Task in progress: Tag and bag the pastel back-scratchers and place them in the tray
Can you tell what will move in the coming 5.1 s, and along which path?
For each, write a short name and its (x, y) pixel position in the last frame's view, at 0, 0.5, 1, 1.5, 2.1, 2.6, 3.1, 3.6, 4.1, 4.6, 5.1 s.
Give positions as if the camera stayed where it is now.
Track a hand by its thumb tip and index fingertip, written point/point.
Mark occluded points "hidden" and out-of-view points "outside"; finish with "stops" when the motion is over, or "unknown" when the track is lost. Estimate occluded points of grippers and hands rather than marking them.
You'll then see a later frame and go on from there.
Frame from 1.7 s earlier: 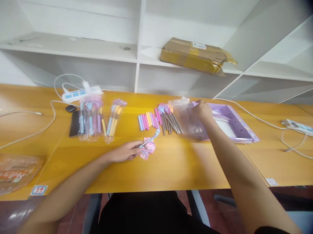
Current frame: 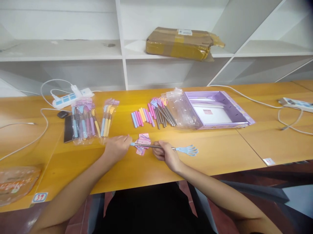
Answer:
blue back-scratcher: (164, 148) (153, 147) (157, 150) (189, 144) (161, 110) (160, 114) stops
blue handle grip: (132, 144) (132, 145) (135, 145) (115, 125) (128, 122) stops
blue back-scratcher: (104, 121) (104, 121) (104, 121) (104, 121) (104, 121) (102, 117) (99, 112) (143, 136) (125, 160) (124, 164) (122, 164)
blue handle grip: (103, 128) (103, 128) (103, 128) (103, 128) (103, 128) hidden hidden hidden (116, 177) (110, 178) (107, 178)
clear plastic bag: (104, 119) (104, 119) (104, 119) (104, 119) (104, 119) (101, 114) (98, 109) (145, 133) (126, 164) (125, 166) (123, 167)
pink paper tag: hidden hidden hidden hidden hidden hidden hidden (155, 119) (139, 129) (144, 138) (144, 138)
left hand: (127, 137)/(124, 146) (129, 141)/(128, 147) (131, 139)/(128, 147) (115, 128)/(114, 127) (129, 125)/(130, 118) (109, 117)/(103, 113) (104, 118)/(104, 110) (141, 150)/(142, 153) (140, 138)/(141, 134) (144, 146)/(147, 137) (142, 150)/(146, 140)
right hand: (159, 139)/(163, 152) (133, 142)/(142, 152) (140, 143)/(149, 153) (175, 139)/(184, 150) (162, 114)/(162, 113) (161, 114)/(161, 113) (159, 114)/(160, 112) (145, 133)/(140, 132) (138, 142)/(143, 149) (151, 134)/(150, 134) (147, 137)/(147, 137)

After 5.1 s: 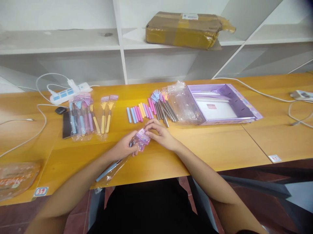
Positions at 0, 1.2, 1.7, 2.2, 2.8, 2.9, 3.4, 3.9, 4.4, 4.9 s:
blue back-scratcher: (120, 161) (136, 148) (134, 142) (138, 134) (152, 149) (153, 149) (156, 153) (224, 124) (159, 105) (158, 111)
blue handle grip: (104, 175) hidden (125, 157) (132, 151) (138, 145) (139, 145) (137, 144) (116, 120) (125, 117) (125, 117)
clear plastic bag: (117, 166) (182, 106) (184, 96) (184, 103) stops
left hand: (141, 146)/(144, 136) (144, 155)/(142, 157) (140, 144)/(145, 147) (139, 139)/(143, 141) (135, 144)/(135, 146) (135, 143)/(134, 146) (131, 137)/(128, 144) (118, 124)/(117, 116) (124, 125)/(123, 113) (107, 119)/(102, 114)
right hand: (146, 133)/(146, 133) (176, 117)/(173, 118) (191, 90)/(193, 85) (169, 113)/(169, 110) (141, 141)/(151, 152) (141, 141)/(151, 151) (146, 144)/(155, 154) (196, 117)/(201, 129) (161, 103)/(162, 101) (161, 110)/(161, 112)

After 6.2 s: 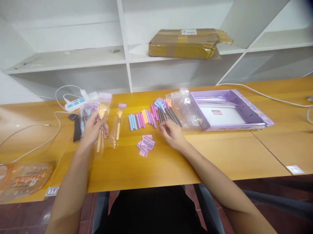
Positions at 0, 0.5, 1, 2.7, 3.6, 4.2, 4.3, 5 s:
yellow back-scratcher: (100, 128) (130, 160) (127, 159) (147, 141) (146, 141) (158, 159) (158, 158) (235, 156)
yellow handle grip: (99, 142) (119, 172) (115, 169) (138, 147) (138, 147) (129, 137) (127, 136) (118, 126)
clear plastic bag: (101, 125) (128, 162) (125, 161) hidden (184, 108) stops
pink paper tag: (105, 98) (150, 136) stops
left hand: (108, 122)/(108, 116) (145, 148)/(149, 142) (145, 148)/(149, 138) (143, 151)/(145, 156) (144, 148)/(146, 155) (143, 151)/(140, 155) (141, 150)/(139, 153) (118, 128)/(117, 131)
right hand: (161, 128)/(160, 128) (148, 142)/(147, 133) (154, 135)/(152, 136) unknown

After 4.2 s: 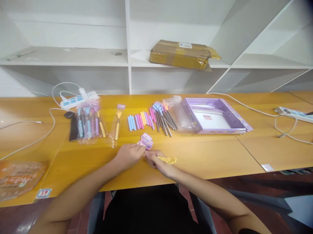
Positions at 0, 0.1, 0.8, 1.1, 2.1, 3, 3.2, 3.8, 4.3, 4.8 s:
yellow back-scratcher: (157, 157) (157, 156) (226, 153) (210, 112) (166, 113) (166, 113) (166, 113) hidden hidden hidden
yellow handle grip: (130, 136) (128, 135) (118, 125) (117, 125) (124, 131) (130, 123) stops
yellow back-scratcher: (118, 124) (118, 124) (118, 124) (118, 124) (118, 124) (118, 124) (118, 124) (136, 162) (134, 164) (128, 159)
yellow handle grip: (117, 132) (117, 132) (117, 132) (117, 132) (117, 132) (117, 132) (115, 133) (121, 177) (118, 181) (116, 177)
clear plastic bag: (118, 125) (118, 125) (118, 125) (118, 125) (118, 125) (118, 125) (121, 126) (138, 160) (133, 162) (126, 157)
pink paper tag: (121, 107) (121, 107) (121, 107) (121, 107) (121, 107) (121, 107) (117, 106) (148, 139) (147, 142) (148, 138)
left hand: (142, 150)/(139, 154) (140, 149)/(138, 152) (118, 127)/(117, 130) (120, 127)/(119, 123) (126, 124)/(123, 131) (120, 116)/(116, 112) (118, 117)/(114, 112) (148, 148)/(146, 142) (147, 150)/(147, 143) (140, 142)/(137, 140)
right hand: (145, 151)/(154, 162) (146, 150)/(156, 160) (218, 145)/(221, 159) (201, 112)/(205, 119) (160, 126)/(159, 128) (164, 124)/(166, 129) (166, 123)/(167, 128) (148, 145)/(145, 135) (153, 139)/(151, 139) (152, 135)/(153, 134)

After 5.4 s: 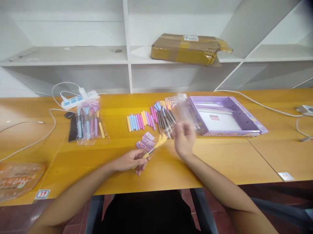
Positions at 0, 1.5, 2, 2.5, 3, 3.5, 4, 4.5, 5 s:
yellow back-scratcher: (152, 151) (148, 144) (150, 146) (148, 142) (157, 157) (165, 158) (188, 112) (167, 115) (170, 116)
yellow handle grip: (145, 157) (142, 150) (143, 152) (142, 149) (141, 152) (140, 155) (120, 120) (125, 118) (125, 118)
clear plastic bag: (182, 116) (193, 77) (187, 87) (185, 111) stops
left hand: (149, 160)/(147, 161) (145, 152)/(143, 158) (145, 154)/(143, 159) (144, 150)/(147, 155) (148, 159)/(145, 161) (140, 157)/(133, 158) (120, 124)/(118, 118) (110, 123)/(110, 119) (97, 121)/(90, 114)
right hand: (178, 124)/(176, 127) (199, 80)/(195, 82) (199, 78)/(198, 85) unknown

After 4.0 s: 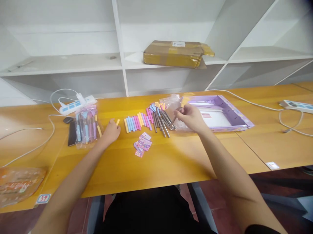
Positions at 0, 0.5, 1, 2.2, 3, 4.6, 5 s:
yellow back-scratcher: (179, 112) (162, 116) stops
purple back-scratcher: (94, 126) (93, 128) (91, 129) (128, 163) (116, 154) (141, 147) (140, 142)
clear plastic bag: (94, 125) (93, 126) (91, 128) (130, 160) (118, 152) (179, 110) (175, 115)
left hand: (117, 126)/(115, 121) (108, 126)/(108, 122) (95, 125)/(88, 118) (145, 151)/(145, 144) (132, 140)/(130, 138) (141, 153)/(145, 156) (139, 149)/(144, 148)
right hand: (173, 111)/(182, 114) (160, 113)/(161, 112) (166, 123)/(166, 124) (153, 141)/(148, 136) (153, 134)/(153, 135) (177, 93)/(180, 97) (166, 111)/(169, 108)

